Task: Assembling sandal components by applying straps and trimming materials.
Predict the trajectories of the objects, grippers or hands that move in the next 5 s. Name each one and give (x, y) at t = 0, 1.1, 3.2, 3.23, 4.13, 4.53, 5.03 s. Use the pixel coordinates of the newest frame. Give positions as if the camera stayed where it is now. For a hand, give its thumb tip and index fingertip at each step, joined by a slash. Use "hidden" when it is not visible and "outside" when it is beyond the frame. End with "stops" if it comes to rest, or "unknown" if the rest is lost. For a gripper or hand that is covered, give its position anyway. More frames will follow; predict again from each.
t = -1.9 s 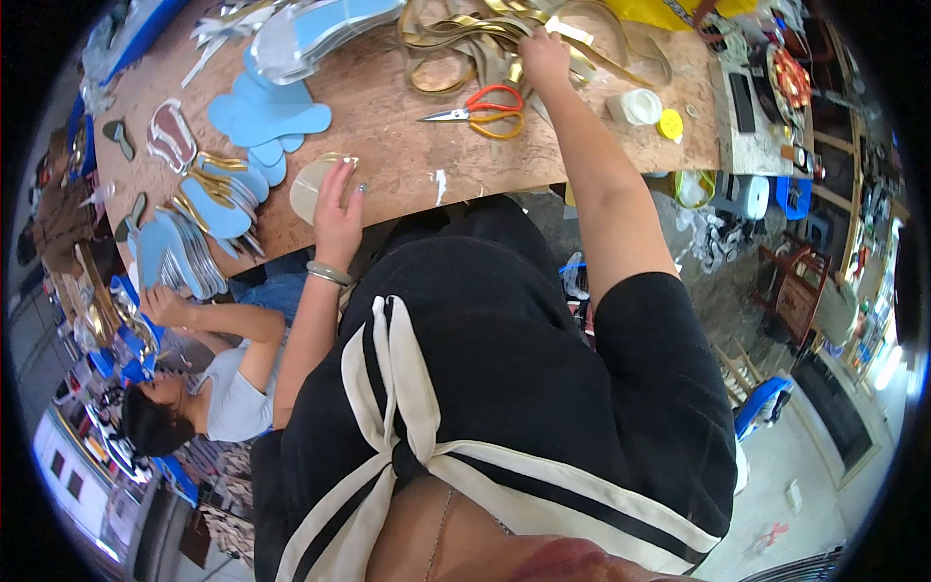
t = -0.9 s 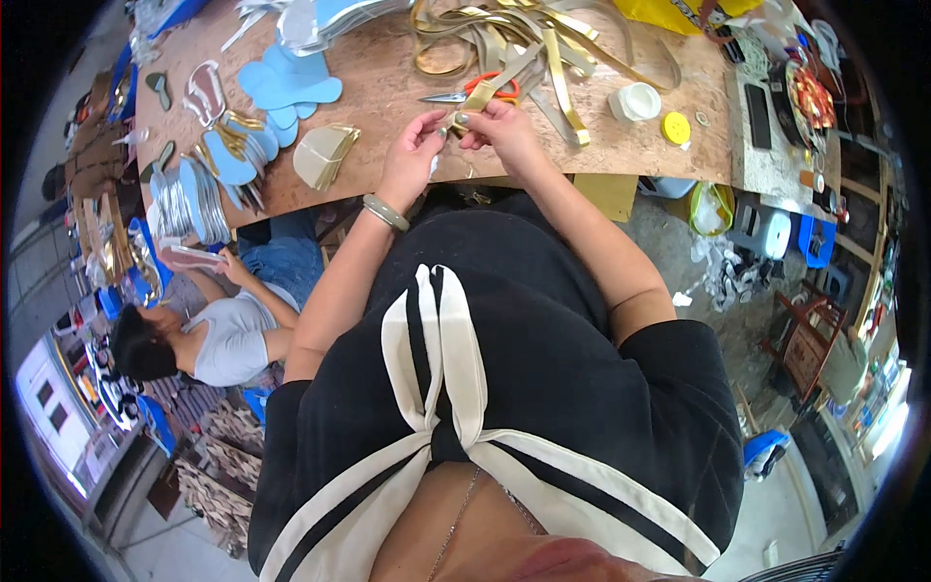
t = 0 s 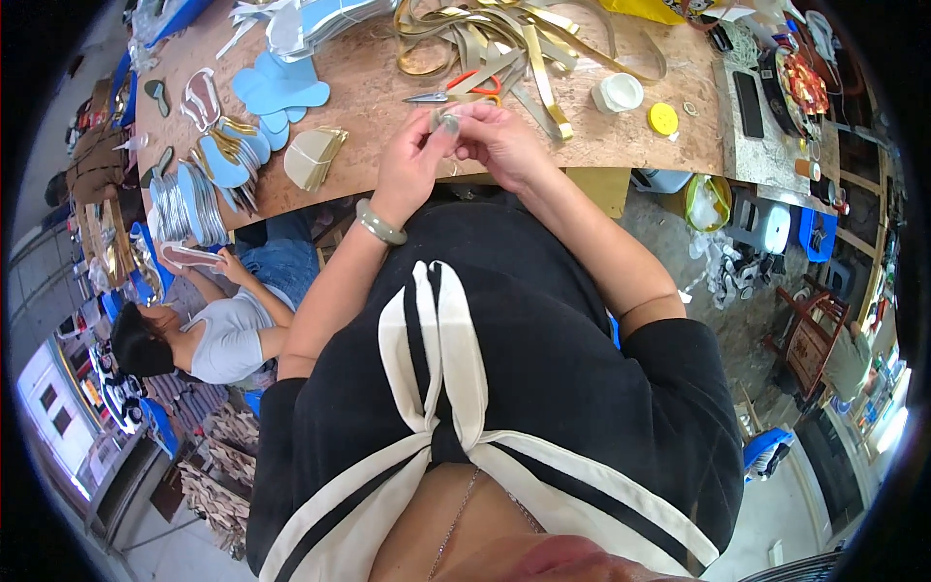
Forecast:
orange-handled scissors: (457, 92) (457, 92) (481, 57) (478, 84) (443, 169) (455, 121) (379, 104)
gold trim strip: (477, 81) (395, 217) (414, 128) (413, 127) (419, 119) (419, 119) (417, 91)
left hand: (444, 122)/(454, 110) (266, 253)/(250, 214) (378, 209)/(390, 207) (377, 208)/(390, 205) (368, 221)/(375, 227) (300, 279)/(300, 278) (345, 229)/(340, 223)
right hand: (456, 116)/(448, 120) (514, 119)/(512, 112) (486, 63)/(484, 44) (477, 93)/(475, 74) (451, 184)/(457, 172) (469, 127)/(467, 109) (405, 124)/(397, 125)

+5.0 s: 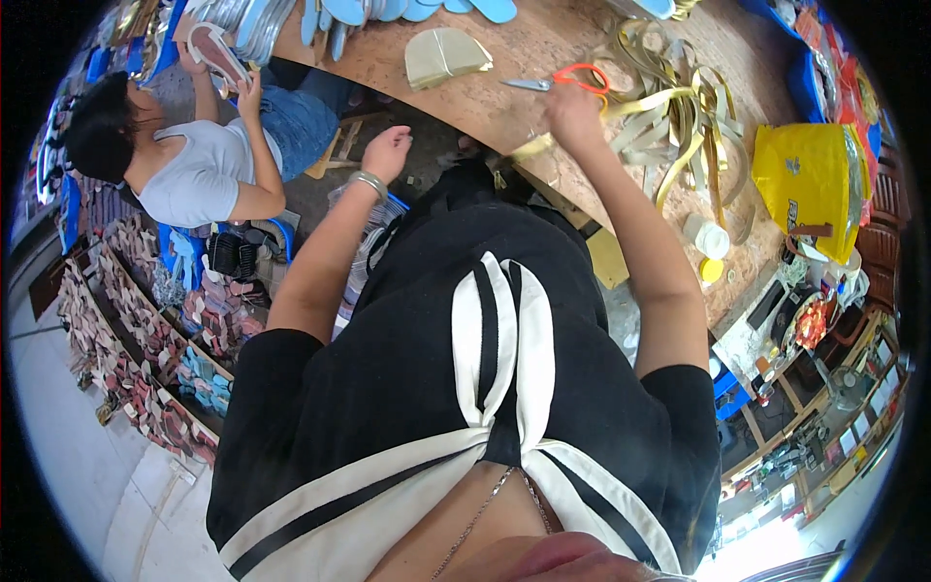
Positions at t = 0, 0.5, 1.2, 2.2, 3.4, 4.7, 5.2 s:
gold trim strip: (611, 112) (589, 124) (629, 69) (786, 278) (738, 383) (736, 202) (746, 225)
light blue insole: hidden outside outside (635, 91) (599, 89) (539, 42) (623, 57)
left hand: (407, 142)/(404, 130) (484, 5)/(478, 7) (484, 0)/outside (677, 130)/(700, 115) (624, 158)/(658, 93) (604, 44)/(653, 43) (660, 116)/(667, 94)
right hand: (552, 108)/(544, 102) (529, 153)/(532, 147) (622, 90)/(627, 70) (760, 168)/(748, 147) (691, 184)/(700, 165) (614, 144)/(615, 135) (681, 83)/(664, 81)

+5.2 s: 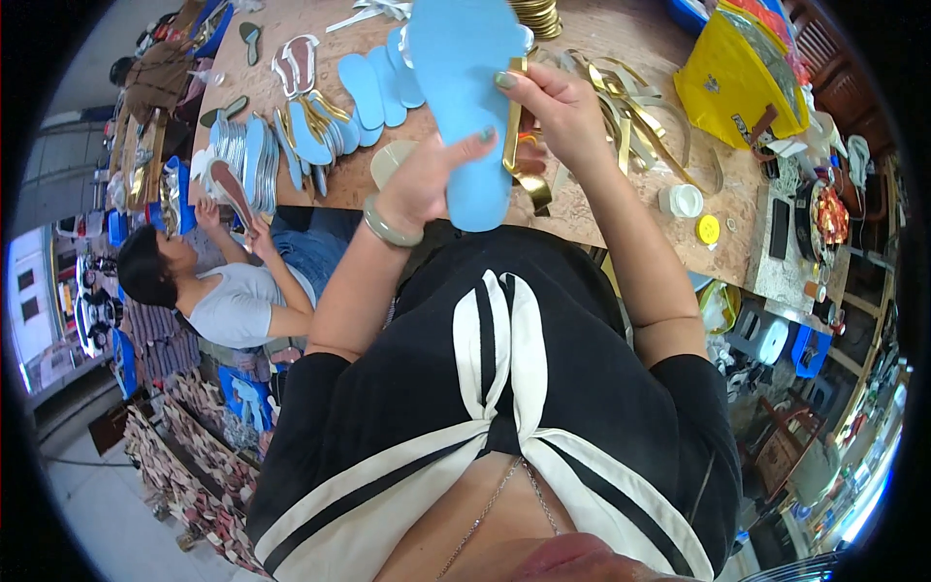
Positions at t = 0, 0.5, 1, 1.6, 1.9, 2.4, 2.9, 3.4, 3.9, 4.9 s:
gold trim strip: (515, 138) (477, 84) (453, 83) (462, 86) (503, 103) (525, 60) (469, 20) (427, 40) (413, 36) (362, 55)
light blue insole: (470, 102) (406, 77) (383, 86) (418, 91) (349, 110) (420, 153) (474, 124) (461, 137) (460, 147) (423, 149)
left hand: (483, 124)/(493, 105) (447, 79)/(466, 48) (414, 81)/(442, 55) (466, 111)/(476, 93) (484, 143)/(480, 102) (493, 126)/(495, 114) (490, 72)/(508, 65) (469, 84)/(472, 64) (461, 90)/(464, 81) (435, 119)/(445, 110)
right hand: (489, 92)/(488, 99) (533, 119)/(527, 107) (524, 145)/(517, 136) (507, 142)/(505, 135) (505, 109)/(505, 99) (578, 28)/outside (535, 49)/(531, 25) (480, 115)/(477, 96) (496, 144)/(493, 132) (493, 156)/(490, 151)

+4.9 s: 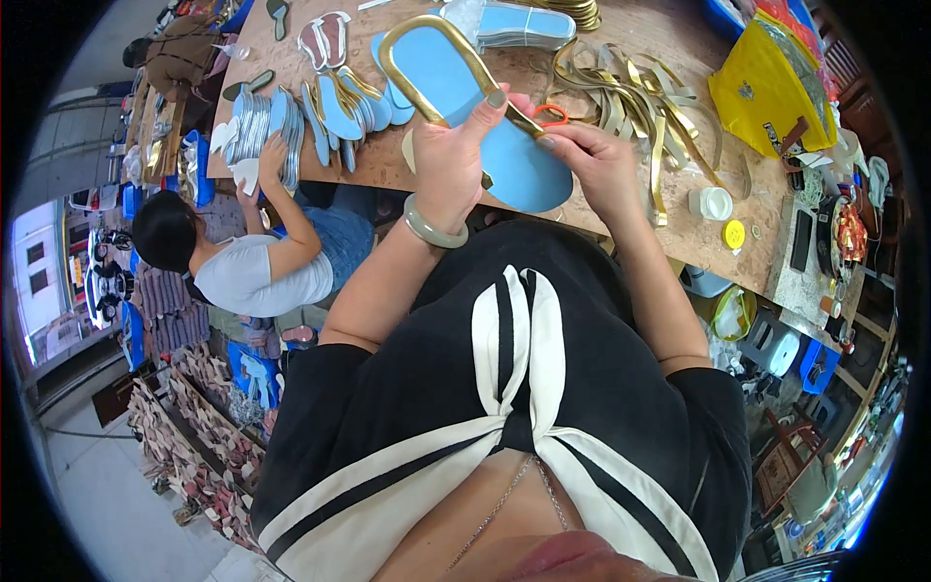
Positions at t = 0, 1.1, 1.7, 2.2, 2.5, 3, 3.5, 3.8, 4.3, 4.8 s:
orange-handled scissors: (547, 116) (524, 131) (529, 168) (516, 273) (494, 248) (546, 164) (565, 165) stops
gold trim strip: (422, 23) (450, 138) (321, 156) (492, 297) (332, 214) (339, 169) (369, 83) (360, 64) (310, 121) (323, 101)
light blue insole: (480, 124) (432, 134) (358, 199) (450, 276) (386, 256) (401, 224) (418, 143) (389, 123) (305, 129) (316, 100)
left hand: (497, 95)/(504, 88) (432, 173)/(446, 149) (404, 210)/(408, 193) (450, 265)/(429, 242) (422, 267)/(414, 253) (439, 230)/(445, 212) (444, 155)/(454, 142) (394, 131)/(406, 128) (310, 152)/(303, 144) (392, 120)/(391, 101)
right hand: (546, 140)/(542, 136) (539, 133)/(528, 119) (539, 198)/(534, 162) (487, 282)/(477, 237) (499, 266)/(491, 243) (547, 167)/(552, 166) (471, 148)/(464, 164) (437, 145)/(438, 162) (593, 144)/(592, 145) (658, 193)/(666, 196)

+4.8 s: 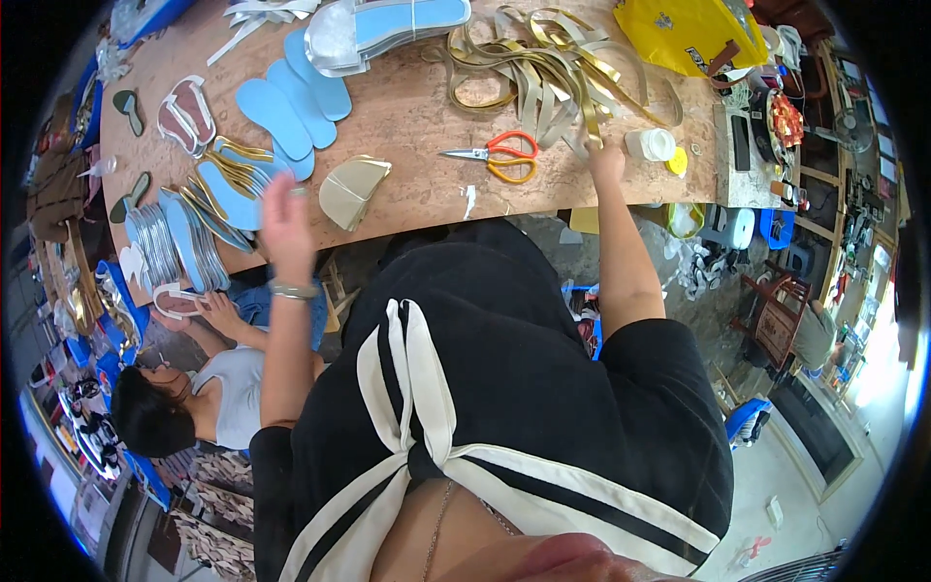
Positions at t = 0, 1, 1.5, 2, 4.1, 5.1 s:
gold trim strip: (592, 124) (524, 244) (507, 307) (452, 288) (536, 232) (412, 250)
left hand: (298, 196)/(286, 176) (509, 237)/(490, 187) (446, 259)/(468, 202) (304, 343)/(279, 331) (441, 208)/(465, 181) (411, 235)/(431, 228)
right hand: (588, 142)/(595, 141) (516, 214)/(500, 201) (536, 236)/(511, 190) (566, 201)/(553, 204) (579, 219)/(582, 221) (493, 159)/(493, 134)

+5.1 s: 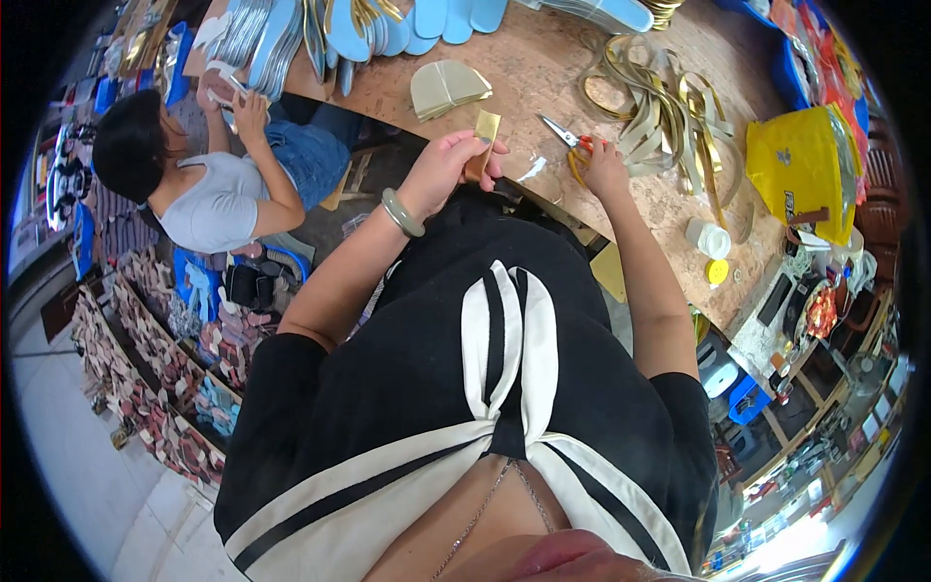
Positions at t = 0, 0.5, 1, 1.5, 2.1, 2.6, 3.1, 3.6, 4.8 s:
orange-handled scissors: (575, 145) (560, 160) (531, 206) (537, 207) (558, 105) (565, 107) (575, 111) (575, 111) hidden
gold trim strip: (482, 145) (456, 156) (480, 176) (483, 181) (458, 171) (431, 126) (410, 49) (505, 74) (664, 208)
light blue insole: (489, 13) (489, 13) (489, 13) (489, 13) (489, 13) outside outside (442, 74) (621, 258)
left hand: (484, 141)/(503, 151) (453, 162)/(466, 167) (474, 179)/(481, 189) (480, 184)/(490, 191) (453, 176)/(457, 148) (420, 146)/(438, 136) (396, 63)/(432, 60) (454, 74)/(481, 64) (606, 190)/(618, 151)
right hand: (579, 157)/(593, 139) (562, 180)/(561, 157) (518, 232)/(515, 197) (523, 232)/(524, 201) (538, 92)/(546, 78) (474, 21)/outside (514, 45)/(512, 15) (503, 179)/(482, 161) (681, 199)/(676, 182)

